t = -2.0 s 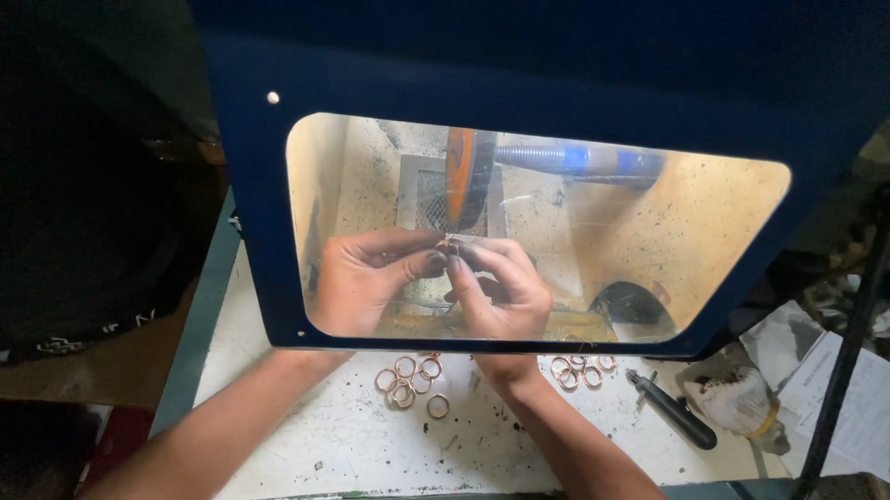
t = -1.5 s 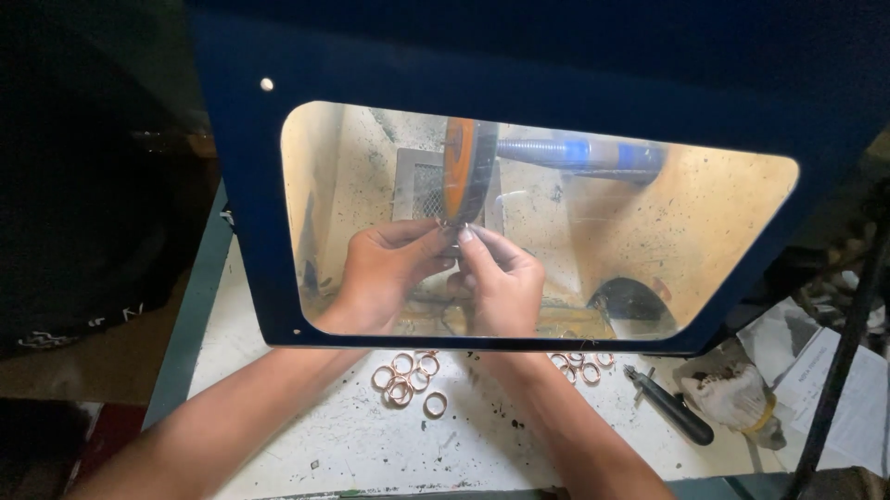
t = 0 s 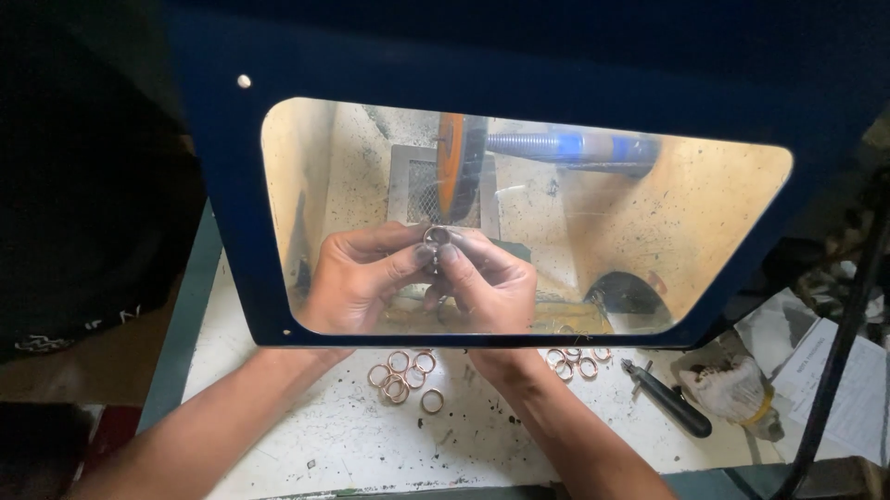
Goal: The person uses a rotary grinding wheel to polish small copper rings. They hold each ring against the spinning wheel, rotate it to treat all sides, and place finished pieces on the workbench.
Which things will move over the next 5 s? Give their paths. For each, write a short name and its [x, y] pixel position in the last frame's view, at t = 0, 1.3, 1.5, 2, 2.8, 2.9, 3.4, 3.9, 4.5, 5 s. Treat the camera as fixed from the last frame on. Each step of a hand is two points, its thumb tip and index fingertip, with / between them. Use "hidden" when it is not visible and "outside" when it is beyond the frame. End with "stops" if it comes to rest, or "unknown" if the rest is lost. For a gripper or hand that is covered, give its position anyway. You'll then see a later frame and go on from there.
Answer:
small copper ring: [437, 237] [429, 216] [438, 239] [445, 249] [441, 234] [440, 228] [436, 223] [437, 231] [447, 250] [442, 226]
left hand: [441, 251]/[441, 224] [433, 223]/[425, 216] [435, 251]/[433, 214] [438, 245]/[440, 230] [436, 220]/[437, 219] [436, 216]/[437, 215] [432, 205]/[431, 204] [434, 233]/[426, 205] [440, 249]/[438, 239] [437, 218]/[432, 211]
right hand: [441, 248]/[434, 231] [427, 231]/[422, 220] [435, 246]/[432, 228] [455, 245]/[438, 236] [460, 245]/[448, 221] [458, 245]/[447, 219] [446, 245]/[434, 214] [437, 252]/[429, 219] [457, 247]/[448, 228] [455, 244]/[442, 219]

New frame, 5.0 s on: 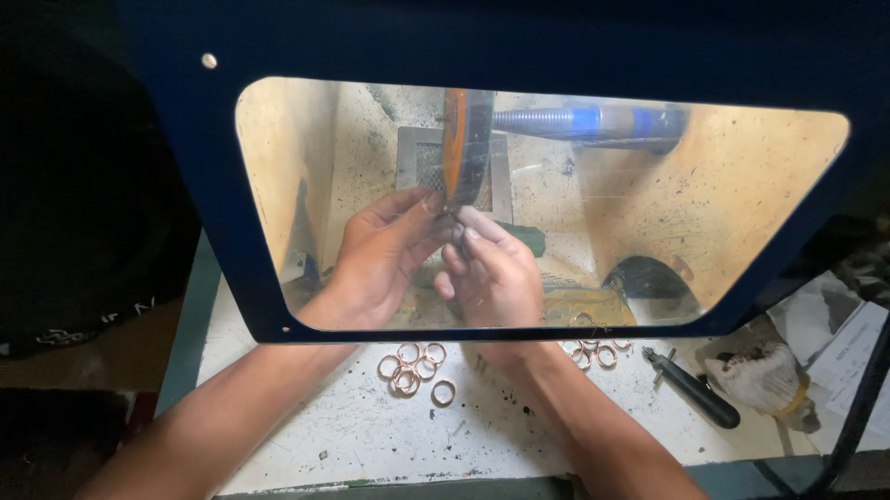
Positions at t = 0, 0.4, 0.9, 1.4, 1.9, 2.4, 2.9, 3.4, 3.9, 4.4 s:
small copper ring: [449, 212] [444, 209] [450, 239] [457, 226] [441, 211] [441, 225] [455, 228] [440, 210] [448, 228] [444, 212]
left hand: [443, 204]/[438, 196] [437, 196]/[430, 185] [450, 245]/[444, 222] [454, 229]/[447, 214] [440, 195]/[441, 193] [439, 230]/[434, 196] [447, 233]/[438, 220] [443, 195]/[432, 186] [448, 232]/[439, 222] [448, 202]/[440, 207]
right hand: [463, 231]/[449, 205] [451, 234]/[439, 198] [452, 248]/[457, 221] [459, 235]/[450, 219] [452, 234]/[440, 207] [438, 244]/[436, 212] [467, 233]/[457, 211] [454, 222]/[437, 205] [452, 238]/[449, 211] [462, 228]/[451, 204]

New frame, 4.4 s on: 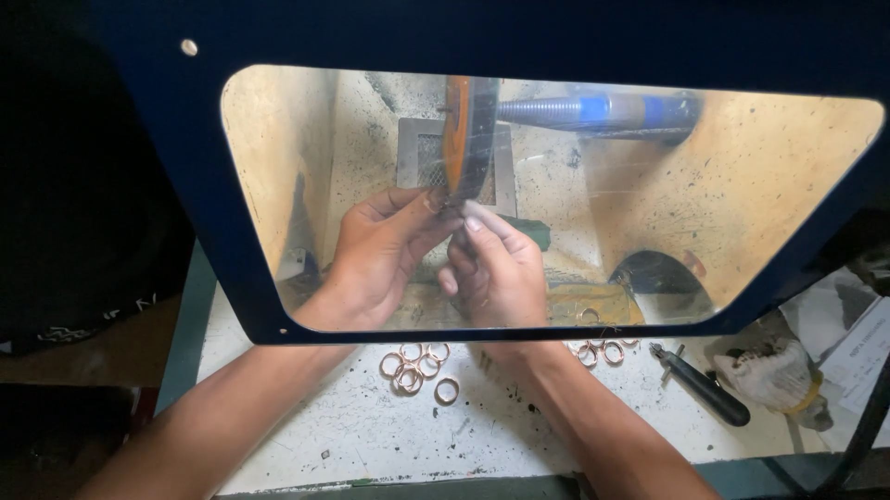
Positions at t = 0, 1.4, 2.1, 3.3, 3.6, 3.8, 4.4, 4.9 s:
small copper ring: [446, 206] [453, 207] [416, 206] hidden hidden hidden hidden hidden
green polishing compound bar: [521, 233] hidden [481, 232] [462, 198] [449, 195] [440, 194] [423, 200] [478, 226]
left hand: [451, 195]/[443, 200] [451, 208]/[431, 185] [408, 210]/[397, 177] [434, 216]/[423, 177] [414, 211]/[406, 175] [407, 213]/[399, 177] [389, 219]/[383, 180] [406, 230]/[424, 198]
right hand: [465, 222]/[454, 196] [461, 207]/[462, 196] [475, 249]/[480, 214] [466, 209]/[512, 157] [451, 206]/[503, 154] [438, 203]/[499, 152] [421, 223]/[492, 162] [480, 228]/[501, 188]

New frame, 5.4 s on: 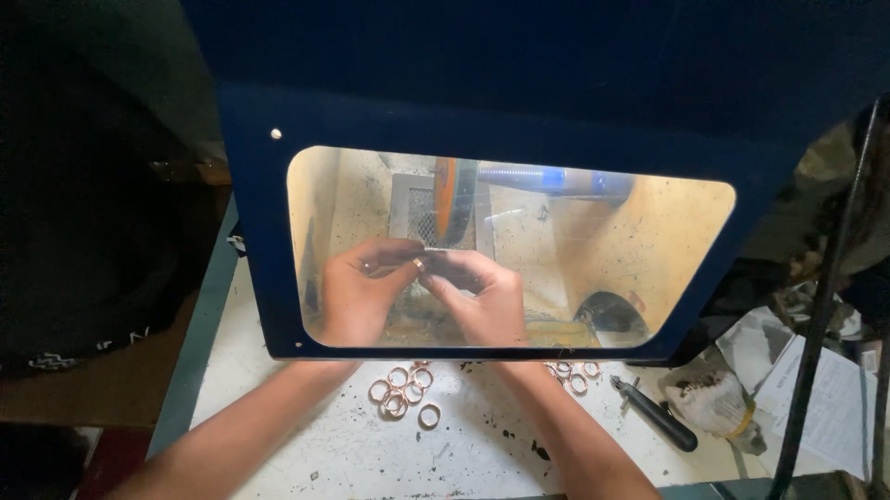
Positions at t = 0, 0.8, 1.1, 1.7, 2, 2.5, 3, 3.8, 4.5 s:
small copper ring: [419, 264] [437, 247] [439, 249] [434, 243] [436, 245] [434, 242] [449, 255] [436, 245] [448, 261]
left hand: [422, 266]/[420, 242] [433, 257]/[421, 237] [436, 248]/[419, 232] [429, 244]/[409, 232] [432, 247]/[412, 234] [432, 246]/[408, 235] [443, 263]/[415, 256] [432, 251]/[406, 246] [441, 268]/[406, 269]
right hand: [416, 279]/[425, 256] [445, 258]/[444, 246] [442, 253]/[441, 242] [437, 247]/[436, 238] [438, 250]/[440, 240] [434, 251]/[438, 242] [454, 259]/[456, 247] [443, 253]/[443, 240] [454, 262]/[452, 257]

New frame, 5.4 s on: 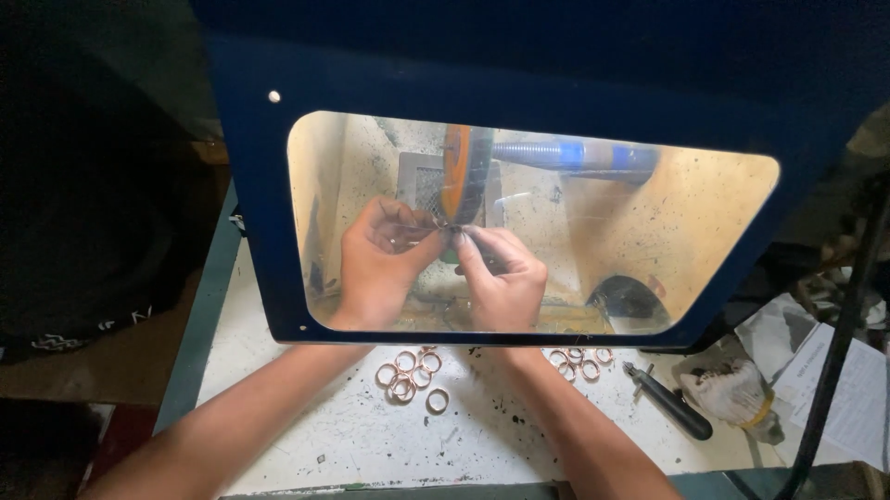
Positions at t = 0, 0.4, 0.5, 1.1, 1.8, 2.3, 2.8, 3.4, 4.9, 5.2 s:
small copper ring: [449, 228] [445, 222] [449, 226] [450, 224] [459, 245] [462, 248] [452, 229] [450, 230] [461, 250] [463, 239]
left hand: [446, 233]/[413, 226] [443, 232]/[413, 227] [446, 233]/[413, 227] [450, 235]/[417, 229] [458, 254]/[424, 258] [458, 254]/[422, 267] [448, 234]/[417, 225] [450, 232]/[416, 226] [459, 256]/[426, 265] [449, 245]/[418, 232]
right hand: [455, 235]/[456, 224] [456, 234]/[457, 221] [459, 233]/[459, 221] [463, 233]/[465, 219] [465, 243]/[463, 231] [467, 247]/[467, 239] [453, 237]/[449, 226] [452, 234]/[454, 221] [466, 249]/[464, 240] [456, 252]/[461, 245]

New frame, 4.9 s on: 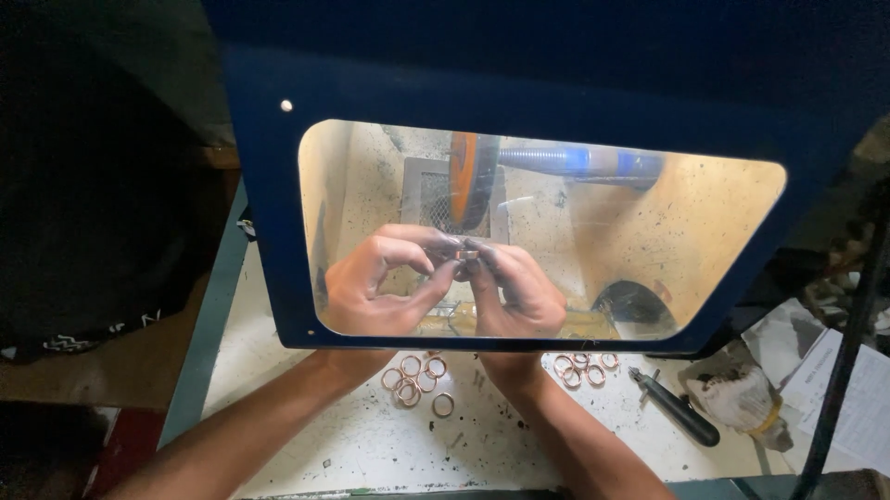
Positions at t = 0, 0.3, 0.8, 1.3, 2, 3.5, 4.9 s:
small copper ring: [466, 256] [468, 244] [460, 240] [459, 237] [460, 239] [450, 230] [455, 233]
left hand: [464, 262]/[431, 270] [454, 251]/[423, 237] [457, 239]/[435, 231] [455, 239]/[429, 230] [453, 252]/[422, 239] [447, 238]/[420, 221] [454, 242]/[423, 224]
right hand: [471, 255]/[469, 246] [461, 257]/[466, 250] [458, 241]/[458, 234] [454, 241]/[452, 234] [464, 243]/[458, 240] [456, 238]/[456, 229] [462, 241]/[462, 231]

